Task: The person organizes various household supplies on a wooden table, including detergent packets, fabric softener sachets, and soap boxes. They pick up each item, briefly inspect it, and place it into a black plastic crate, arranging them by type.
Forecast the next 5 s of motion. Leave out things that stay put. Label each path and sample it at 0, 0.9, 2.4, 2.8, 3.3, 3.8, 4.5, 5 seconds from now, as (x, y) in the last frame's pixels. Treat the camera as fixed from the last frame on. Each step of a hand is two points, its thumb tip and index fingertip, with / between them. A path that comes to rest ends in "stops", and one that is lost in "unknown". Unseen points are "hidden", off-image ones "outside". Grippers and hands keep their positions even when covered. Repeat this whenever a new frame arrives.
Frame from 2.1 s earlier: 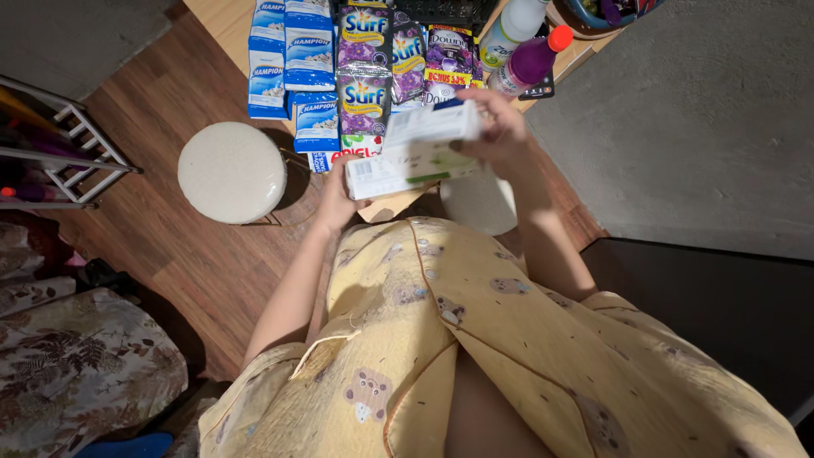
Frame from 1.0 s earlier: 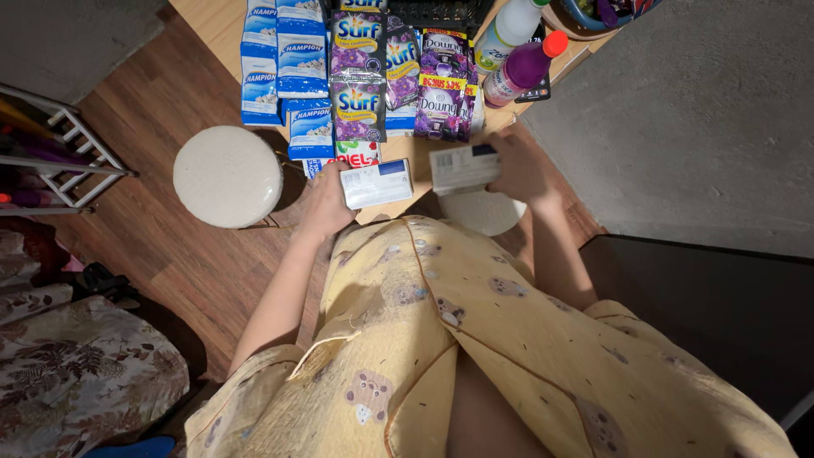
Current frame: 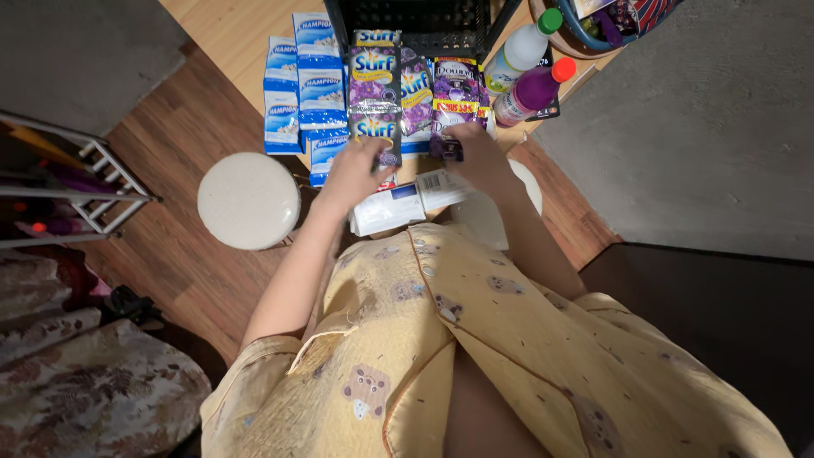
strip of purple Surf sachets: (375, 104) (383, 120) (410, 83) (400, 102) (409, 80) (379, 66) (408, 4) outside
left hand: (394, 169)/(387, 146) (363, 123)/(349, 102) (399, 91)/(393, 85) (394, 76)/(376, 70) (388, 86)/(393, 67) (353, 66)/(366, 49) (353, 70)/(366, 66) (342, 78)/(357, 76)
right hand: (448, 164)/(445, 131) (405, 106)/(415, 107) (447, 62)/outside (414, 90)/(408, 78) (448, 61)/(441, 35) (444, 76)/(435, 37) (423, 13)/outside outside

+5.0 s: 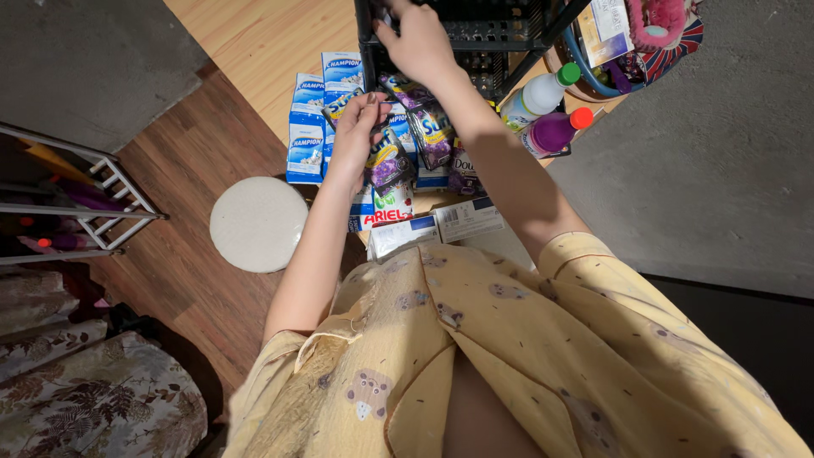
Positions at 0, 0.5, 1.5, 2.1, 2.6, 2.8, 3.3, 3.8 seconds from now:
strip of purple Surf sachets: (376, 142) (376, 142) (374, 142) (411, 107) (433, 73) (451, 23) (389, 16) (396, 18)
left hand: (373, 100)/(385, 99) (373, 111)/(378, 108) (370, 146)/(356, 128) (381, 105)/(378, 88) (395, 95)/(390, 81) (393, 97)/(389, 82) (380, 101)/(378, 88) (379, 109)/(378, 97)
right hand: (377, 24)/(380, 4) (415, 74)/(419, 73) (393, 147)/(403, 141) (440, 99)/(433, 68) (447, 91)/(450, 66) (455, 30)/(465, 5) (392, 37)/(396, 4) (413, 146)/(435, 97)

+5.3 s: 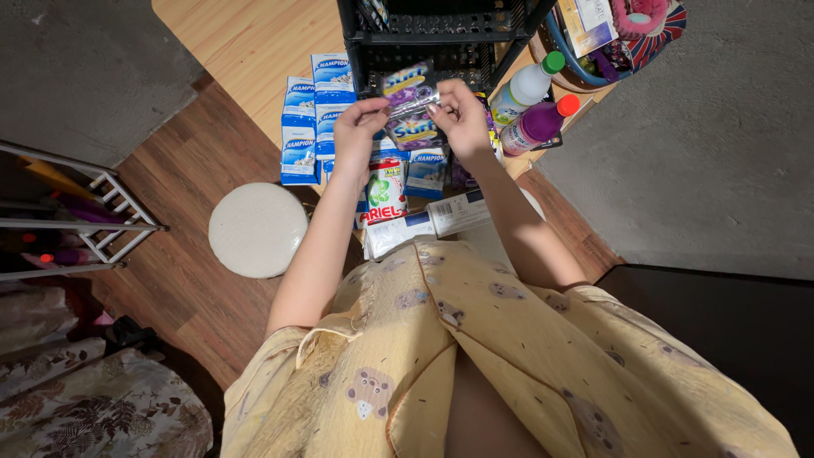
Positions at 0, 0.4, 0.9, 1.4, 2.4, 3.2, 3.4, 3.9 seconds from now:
strip of purple Surf sachets: (412, 106) (419, 96) (427, 101) (407, 133) (391, 125) (377, 118) (391, 104) (362, 96)
left hand: (385, 116)/(385, 102) (398, 136)/(383, 96) (384, 133)/(362, 137) (361, 113)/(353, 114) (374, 97)/(390, 81) (330, 92)/(358, 76) (344, 109)/(387, 97) (371, 106)/(374, 57)
right hand: (431, 108)/(433, 99) (444, 90)/(449, 81) (489, 60)/(489, 53) (450, 119)/(453, 115) (400, 98)/(420, 66) (438, 125)/(441, 114) (419, 101)/(424, 84) (416, 154)/(406, 130)

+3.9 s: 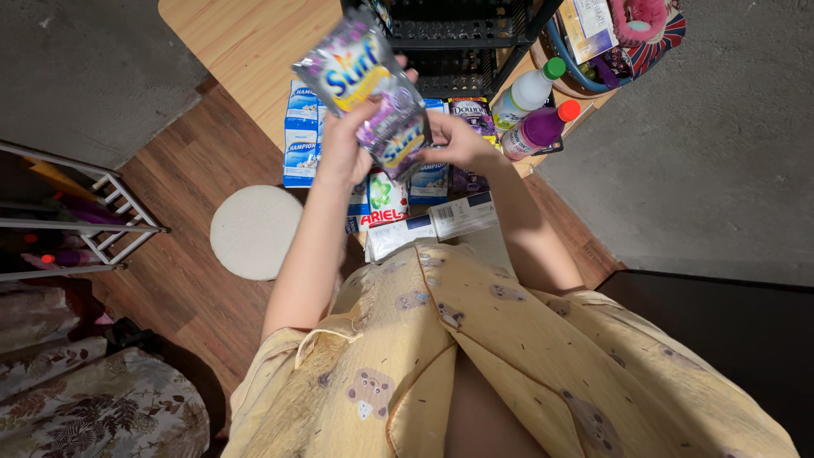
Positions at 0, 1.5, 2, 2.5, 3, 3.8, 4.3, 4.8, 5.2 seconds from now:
strip of purple Surf sachets: (368, 95) (404, 111) (437, 21) (388, 14) (401, 18) stops
strip of purple Downy sachets: (472, 135) (472, 135) (472, 135) (472, 135) (472, 135) (460, 138) (448, 135) (421, 127) (429, 110)
left hand: (376, 105)/(380, 57) (380, 93)/(381, 92) (370, 79)/(396, 79) (352, 84)/(379, 84) (369, 87)/(391, 86) (397, 108)/(398, 102) (396, 107)/(402, 127) (403, 127)/(376, 59) (424, 122)/(408, 77)
right hand: (419, 155)/(409, 131) (422, 120)/(411, 108) (448, 17)/(448, 1) (387, 23)/(409, 2) (437, 52)/(442, 23) (462, 146)/(492, 120) (461, 123)/(461, 97) (457, 129)/(457, 106) (436, 129)/(438, 96)

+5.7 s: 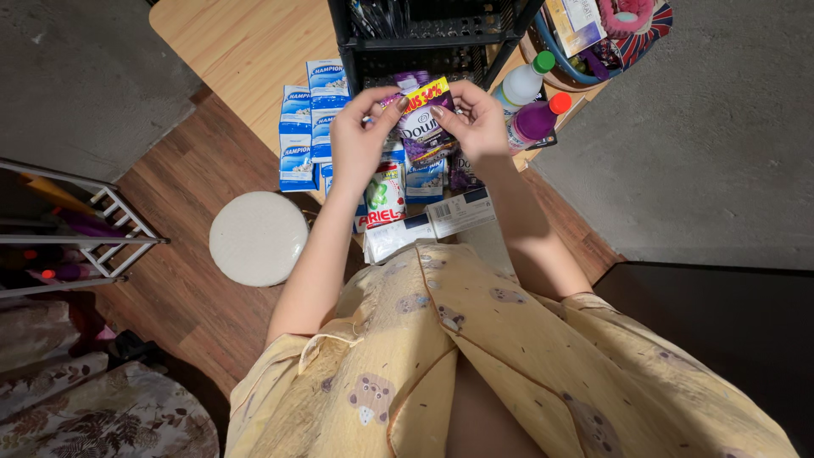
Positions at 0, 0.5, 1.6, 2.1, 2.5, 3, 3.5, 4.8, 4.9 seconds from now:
strip of purple Downy sachets: (421, 118) (415, 111) (373, 95) (371, 107) (386, 107) (366, 114) (399, 112) (407, 21) (410, 21)
left hand: (400, 109)/(397, 96) (402, 100)/(396, 92) (369, 101)/(370, 74) (353, 98)/(352, 86) (411, 131)/(406, 106) (365, 113)/(354, 94) (364, 110)/(396, 105) (399, 105)/(388, 85) (399, 104)/(388, 86)
right hand: (433, 112)/(433, 100) (429, 98)/(432, 85) (416, 155)/(413, 110) (415, 129)/(418, 112) (407, 107)/(426, 70) (422, 156)/(402, 142) (412, 134)/(404, 104) (395, 66)/(432, 8) (404, 72)/(435, 11)

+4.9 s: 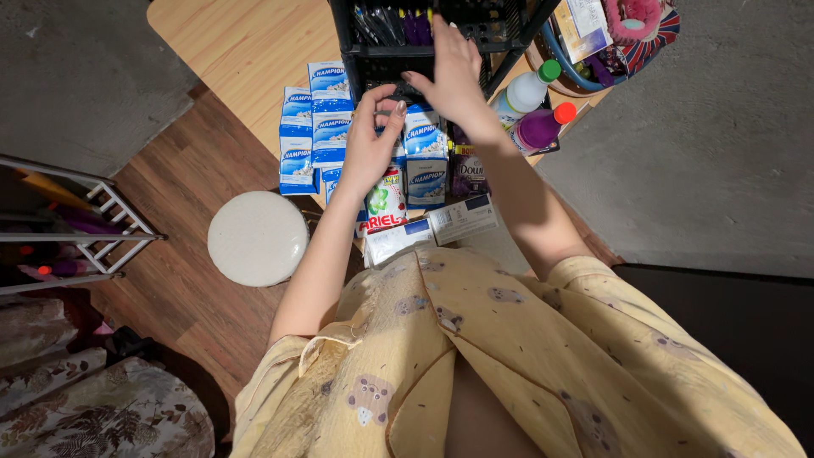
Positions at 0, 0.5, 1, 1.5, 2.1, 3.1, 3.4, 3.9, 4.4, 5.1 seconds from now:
strip of purple Downy sachets: (417, 28) (448, 31) stops
strip of purple Downy sachets: (467, 155) (467, 155) (469, 154) (459, 156) hidden (432, 163) (413, 173) (429, 165) (428, 171) (400, 137)
left hand: (403, 109)/(393, 90) (407, 112)/(395, 94) (409, 120)/(398, 101) (407, 126)/(404, 115) (362, 98)/(396, 97) (389, 132)/(369, 82) (388, 114)/(382, 91) (390, 118)/(392, 98) (416, 129)/(406, 103) (371, 104)/(363, 82)
right hand: (408, 76)/(440, 15) (466, 126)/(489, 109) (469, 147)/(497, 133) (466, 136)/(475, 134) (454, 144)/(457, 129) (452, 134)/(422, 118) (451, 113)/(408, 122) (437, 123)/(426, 107) (430, 112)/(446, 89) (436, 136)/(437, 130)

